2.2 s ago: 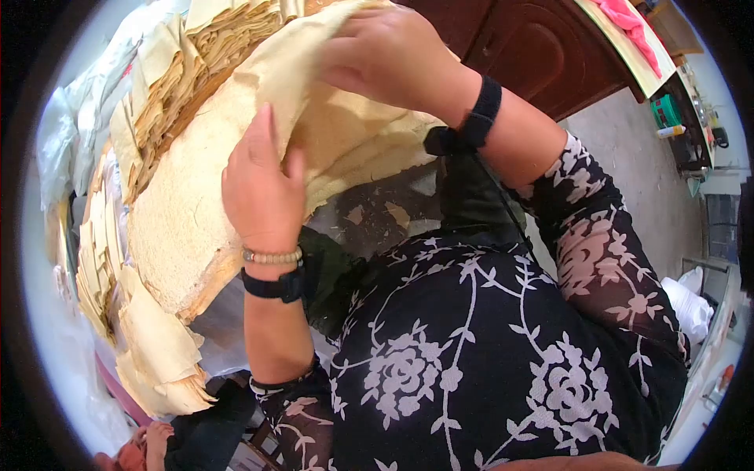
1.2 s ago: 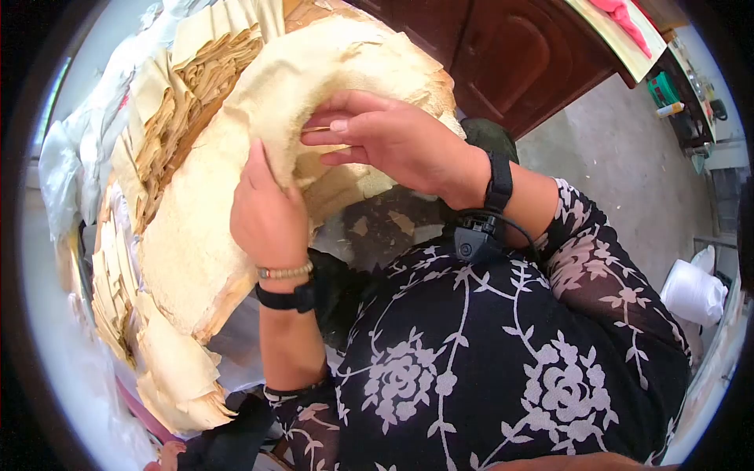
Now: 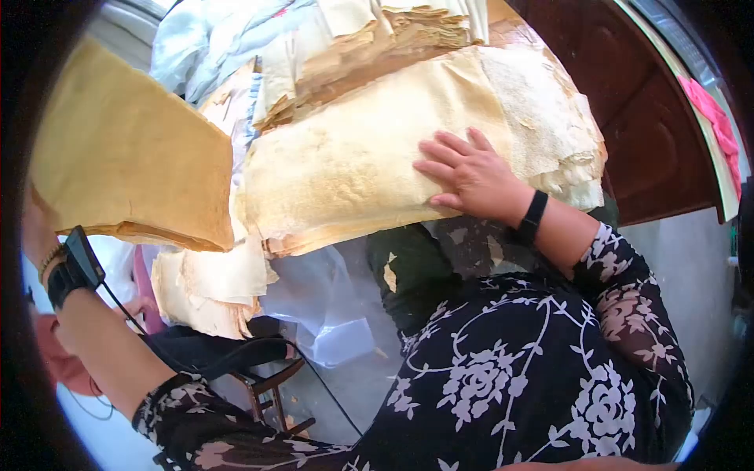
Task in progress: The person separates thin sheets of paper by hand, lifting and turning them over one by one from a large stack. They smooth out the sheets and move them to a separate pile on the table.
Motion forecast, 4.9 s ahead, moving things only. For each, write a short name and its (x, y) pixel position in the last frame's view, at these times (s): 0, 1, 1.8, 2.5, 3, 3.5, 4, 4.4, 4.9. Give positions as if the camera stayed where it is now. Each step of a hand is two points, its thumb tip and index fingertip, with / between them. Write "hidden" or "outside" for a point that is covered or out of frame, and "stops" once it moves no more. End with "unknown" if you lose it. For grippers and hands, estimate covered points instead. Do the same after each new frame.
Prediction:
bundle of large tan sheets: (130, 153) (363, 47) (393, 123) (396, 116) (400, 123) (406, 194) stops
short tan sheet with a pale end: (224, 273) (224, 273) (224, 273) (213, 263) (136, 261) (221, 53) (420, 133) (412, 128) (418, 125)
long tan sheet with ragged ends: hidden hidden (358, 132) (353, 128) (362, 130) (263, 175) stops
right hand: (435, 202)/(423, 161) (599, 100)/(552, 88) (571, 138)/(565, 125) (584, 130)/(575, 121) (579, 113)/(559, 115) (506, 154)/(468, 160) (526, 146)/(516, 125) (467, 176)/(464, 128) (533, 133)/(530, 137)

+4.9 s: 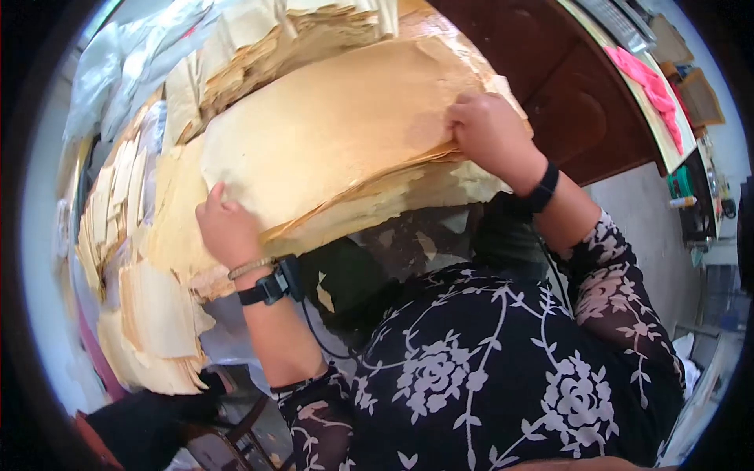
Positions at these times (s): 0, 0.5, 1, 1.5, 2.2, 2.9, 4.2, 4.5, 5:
short tan sheet with a pale end: (336, 130) (306, 146) (301, 142) (294, 140) (294, 140) (294, 140) (311, 126) (314, 126) (351, 116)
long tan sheet with ragged ends: (177, 206) (177, 206) (177, 206) (177, 206) (189, 225) (190, 222) (173, 173) (161, 171) (183, 157)
left hand: (225, 202)/(221, 186) (207, 212)/(201, 207) (196, 275)/(202, 271) (215, 288)/(210, 278) (214, 279)/(203, 265) (220, 272)/(210, 258) (206, 217)/(204, 195) (172, 201)/(189, 180) (200, 171)/(219, 151)
right hand: (462, 122)/(459, 127) (305, 194)/(283, 168) (308, 202)/(300, 178) (242, 252)/(228, 231) (219, 259)/(212, 237) (221, 249)/(219, 244) (214, 211)/(203, 199) (216, 220)/(201, 205) (303, 202)/(296, 176)

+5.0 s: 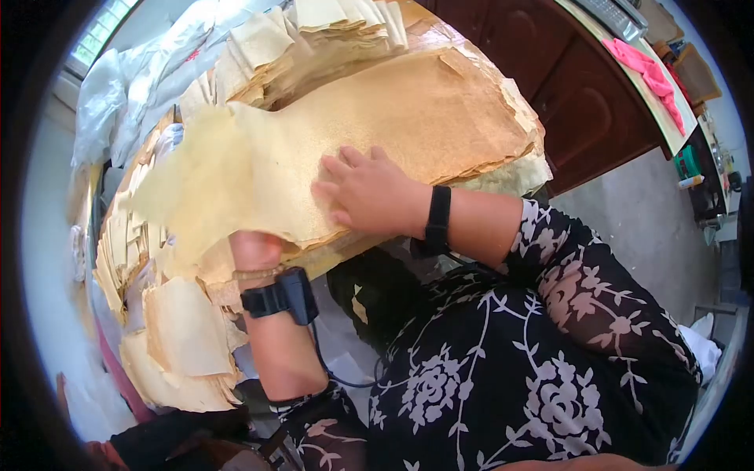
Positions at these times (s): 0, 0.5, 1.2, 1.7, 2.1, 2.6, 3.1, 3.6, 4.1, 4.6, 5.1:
short tan sheet with a pale end: (377, 130) (451, 102) (466, 101) (452, 93) hidden hidden hidden hidden hidden hidden hidden
long tan sheet with ragged ends: (212, 177) (374, 139) (373, 140) (386, 110) (455, 69) (415, 82) (394, 120) (423, 81) outside (334, 150) (313, 210)
left hand: (234, 190)/(250, 169) (361, 154)/(346, 138) (330, 148)/(335, 150) (343, 121)/(359, 123) (395, 151)/(377, 133) (407, 138)/(416, 145) (372, 127)/(393, 118) (394, 143)/(407, 134) (407, 141)/(407, 128) (309, 197)/(326, 197) (216, 267)/(188, 250)
right hand: (341, 215)/(331, 191) (385, 240)/(388, 232) (421, 216)/(419, 167) (417, 151)/(415, 139) (496, 73)/(476, 76) (462, 119)/(448, 108) (444, 178)/(437, 128) (487, 103)/(467, 75) outside (354, 231)/(345, 211) (458, 211)/(432, 186)

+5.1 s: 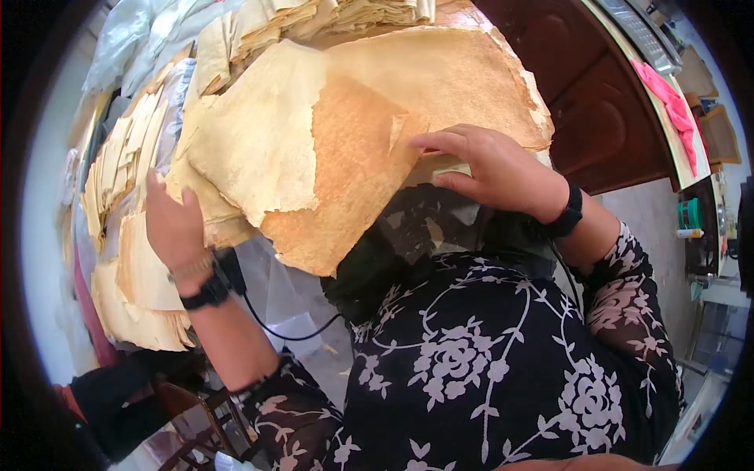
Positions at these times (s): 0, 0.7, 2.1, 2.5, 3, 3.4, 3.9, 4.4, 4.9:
long tan sheet with ragged ends: (300, 153) (283, 130) (246, 141) (248, 138) (246, 137) (251, 151) (260, 160) (268, 159) (258, 150)
left hand: (192, 192)/(168, 171) (239, 204)/(236, 191) (246, 221)/(239, 170) (237, 200)/(235, 165) (231, 207)/(242, 167) (214, 219)/(228, 184) (228, 231)/(239, 195) (214, 214)/(221, 195) (224, 212)/(206, 185)
right hand: (446, 176)/(423, 144) (392, 112)/(354, 57) (318, 157)/(269, 129) (302, 139)/(276, 118) (322, 156)/(281, 128) (338, 161)/(274, 134) (353, 171)/(300, 135) (331, 148)/(321, 128) (304, 121)/(328, 117)

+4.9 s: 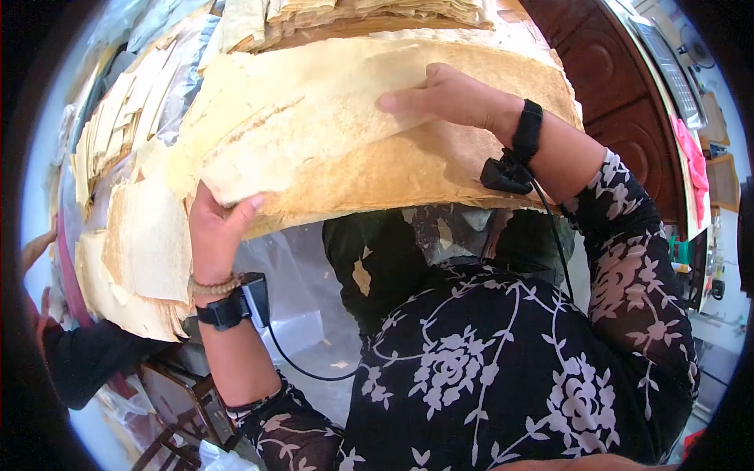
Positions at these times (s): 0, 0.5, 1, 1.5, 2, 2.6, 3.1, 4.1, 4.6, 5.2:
bundle of large tan sheets: (377, 162) (377, 162) (377, 162) (377, 162) (377, 162) (377, 162) (377, 162) (468, 74) (390, 101) (390, 101)
long tan sheet with ragged ends: (312, 130) (316, 122) (336, 112) (329, 123) (334, 113) outside (549, 120) (632, 180) (631, 142) (611, 98)
left hand: (260, 199)/(235, 162) (250, 150)/(214, 136) (328, 148)/(294, 96) (332, 169)/(310, 103) (301, 161)/(314, 112) (268, 10)/(285, 14) (476, 106)/(488, 114) (478, 130)/(460, 114) (501, 166)/(508, 135) (417, 270)/(424, 243)
right hand: (380, 108)/(394, 107) (377, 100)/(400, 102) (378, 98)/(406, 103) (362, 158)/(340, 102) (381, 131)/(359, 76) (550, 156)/(508, 99) (588, 116)/(555, 100) (655, 183)/(642, 164) (651, 155)/(634, 133) (642, 115)/(622, 90)

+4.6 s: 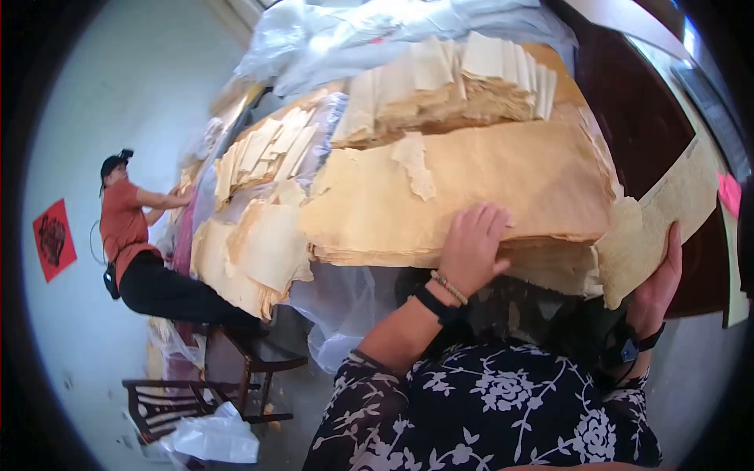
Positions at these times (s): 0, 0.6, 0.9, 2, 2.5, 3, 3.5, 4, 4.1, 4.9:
bundle of large tan sheets: (454, 188) (454, 188) (454, 188) (454, 188) (454, 188) (454, 188) (454, 188) (454, 188) (454, 188) (507, 172)
long tan sheet with ragged ends: (654, 218) (606, 173) (632, 166) (633, 158) (631, 157) (625, 155) (630, 156) (632, 157) (638, 160) (640, 204)
left hand: (505, 247)/(507, 221) (447, 326)/(456, 306) (456, 323)/(467, 305) (460, 325)/(470, 306) (459, 324)/(470, 306) (459, 324)/(470, 306) (461, 324)/(471, 305) (461, 323)/(471, 305) (462, 324)/(472, 304) (535, 223)/(532, 202)
right hand: (675, 228)/(659, 207) (642, 182)/(620, 161) (661, 176)/(648, 155) (657, 169)/(645, 152) (651, 167)/(639, 151) (647, 167)/(635, 152) (651, 169)/(640, 153) (655, 173)/(644, 155) (660, 173)/(649, 155) (698, 183)/(693, 162)

